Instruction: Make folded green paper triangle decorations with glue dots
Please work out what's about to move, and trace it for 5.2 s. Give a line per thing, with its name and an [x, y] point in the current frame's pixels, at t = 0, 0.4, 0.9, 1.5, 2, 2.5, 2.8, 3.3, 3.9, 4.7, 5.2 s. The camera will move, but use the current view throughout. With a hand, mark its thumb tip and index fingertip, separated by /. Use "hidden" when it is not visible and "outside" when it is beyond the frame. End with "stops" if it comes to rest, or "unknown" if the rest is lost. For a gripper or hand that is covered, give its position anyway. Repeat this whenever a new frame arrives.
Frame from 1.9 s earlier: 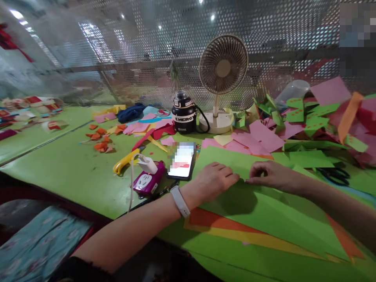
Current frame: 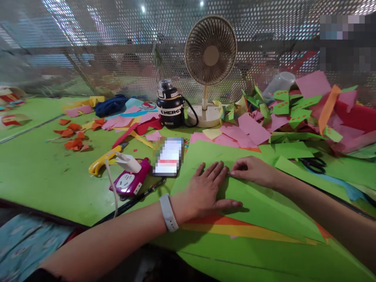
folded green paper triangle: [228, 172] [235, 174] [232, 174] [230, 175] [233, 175] [233, 173] [228, 171] [228, 171] [228, 174] [230, 173] [220, 171]
left hand: [240, 208]/[229, 169] [239, 208]/[228, 169] [238, 207]/[230, 172] [239, 205]/[228, 172] [239, 208]/[231, 171] [242, 212]/[231, 170] [243, 213]/[231, 169] [241, 209]/[228, 167] [241, 212]/[229, 170] [242, 212]/[229, 169] [214, 186]/[207, 162]
right hand: [229, 174]/[233, 177] [241, 179]/[249, 182] [234, 192]/[232, 170] [232, 199]/[231, 176] [235, 200]/[232, 176] [244, 180]/[242, 172] [227, 170]/[235, 175] [226, 175]/[236, 178] [223, 180]/[237, 181] [229, 180]/[245, 178] [223, 181]/[238, 180]

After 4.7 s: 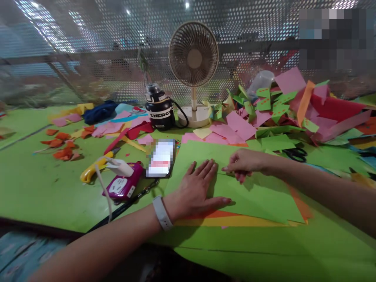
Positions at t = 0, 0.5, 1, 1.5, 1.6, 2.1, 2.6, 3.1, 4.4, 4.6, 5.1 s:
folded green paper triangle: [219, 168] [211, 168] [216, 167] [213, 167] [210, 168] [209, 167] [220, 155] [217, 166] [214, 160] [216, 158] [224, 159]
left hand: [230, 203]/[218, 165] [205, 182]/[198, 161] [219, 175]/[207, 176] [206, 174]/[193, 175] [200, 175]/[187, 173] [193, 156]/[182, 164] [218, 145]/[211, 159] [217, 152]/[209, 158] [217, 152]/[212, 159] [219, 152]/[215, 159] [221, 159]/[221, 164]
right hand: [219, 175]/[234, 172] [214, 176]/[228, 174] [219, 175]/[228, 175] [215, 176]/[228, 174] [215, 176]/[228, 174] [218, 173]/[221, 170] [219, 149]/[227, 153] [213, 168]/[221, 169] [224, 174]/[214, 176] [219, 169]/[218, 166] [222, 164]/[224, 159]

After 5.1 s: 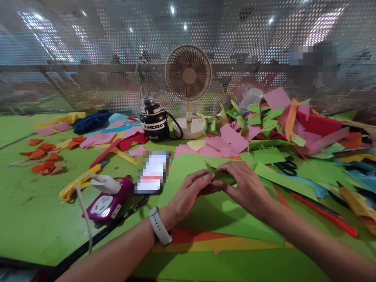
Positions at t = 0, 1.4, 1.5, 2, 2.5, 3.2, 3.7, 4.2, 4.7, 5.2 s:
folded green paper triangle: [216, 175] [215, 176] [214, 176] [214, 176] [212, 171] [211, 165] [211, 167] stops
left hand: [213, 175]/[214, 179] [220, 179]/[218, 187] [220, 178]/[217, 188] [220, 178]/[218, 187] [213, 171]/[212, 181] [209, 167]/[210, 174] [209, 167]/[209, 177] [207, 166]/[207, 173] [206, 165]/[206, 172] [205, 165]/[204, 170]
right hand: [215, 179]/[216, 174] [214, 184]/[208, 163] [214, 184]/[208, 162] [214, 184]/[208, 163] [218, 175]/[214, 155] [215, 172]/[216, 169] [215, 171]/[216, 168] [215, 174]/[214, 169] [213, 173]/[213, 174] [217, 170]/[218, 178]

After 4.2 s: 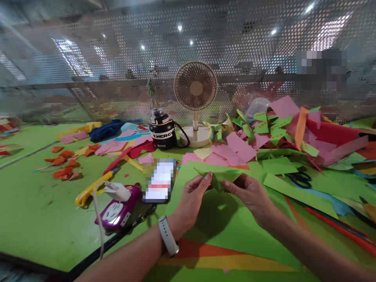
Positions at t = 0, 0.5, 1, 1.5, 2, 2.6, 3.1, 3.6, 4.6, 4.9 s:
folded green paper triangle: [218, 177] [217, 179] [218, 179] [218, 180] [218, 178] [219, 182] [219, 186] [223, 183] stops
left hand: [214, 176]/[214, 183] [213, 174]/[213, 181] [213, 174]/[212, 180] [215, 176]/[213, 180] [214, 175]/[210, 177] [214, 176]/[213, 180] [216, 178]/[213, 179] [217, 183]/[218, 192] [230, 196]/[239, 211] [232, 198]/[236, 213]
right hand: [222, 184]/[222, 178] [221, 183]/[220, 184] [225, 181]/[225, 188] [226, 179]/[228, 187] [237, 171]/[227, 181] [221, 185]/[225, 193] [218, 191]/[217, 191] [224, 181]/[228, 189] [225, 186]/[233, 203] [225, 187]/[232, 205]

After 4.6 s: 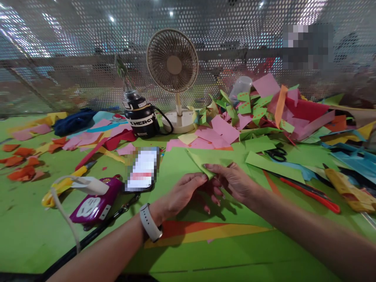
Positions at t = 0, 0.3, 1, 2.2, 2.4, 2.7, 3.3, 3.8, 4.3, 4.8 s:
folded green paper triangle: [207, 164] [207, 164] [207, 166] [203, 161] [204, 161] [204, 161] [202, 160] stops
left hand: [212, 175]/[220, 189] [214, 178]/[218, 191] [214, 180]/[217, 193] [196, 158]/[193, 162] [196, 159]/[194, 161] [196, 159]/[193, 161] [194, 157]/[190, 160] [211, 172]/[208, 166] [210, 171]/[208, 165] [209, 170]/[205, 165]
right hand: [207, 167]/[215, 182] [206, 168]/[214, 184] [206, 169]/[211, 180] [200, 173]/[200, 177] [200, 173]/[203, 181] [199, 173]/[202, 181] [210, 159]/[216, 169] [208, 161]/[214, 171] [206, 165]/[211, 174] [220, 148]/[217, 164]

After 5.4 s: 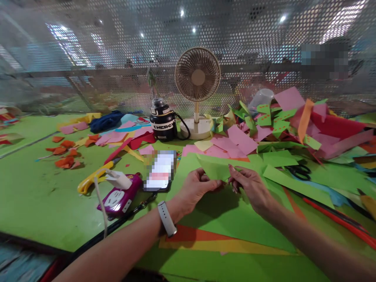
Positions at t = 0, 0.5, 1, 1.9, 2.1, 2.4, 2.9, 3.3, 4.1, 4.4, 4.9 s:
folded green paper triangle: [217, 169] [224, 169] [221, 173] [215, 179] [218, 179] [220, 180] [224, 193] [223, 194] [234, 169] [227, 165] [222, 166]
right hand: [228, 168]/[229, 184] [224, 177]/[225, 184] [230, 165]/[232, 180] [230, 175]/[232, 184] [231, 172]/[234, 180] [232, 170]/[237, 180] [226, 178]/[229, 179] [226, 179]/[227, 181] [236, 158]/[249, 168] [230, 153]/[241, 164] [315, 167]/[316, 176]

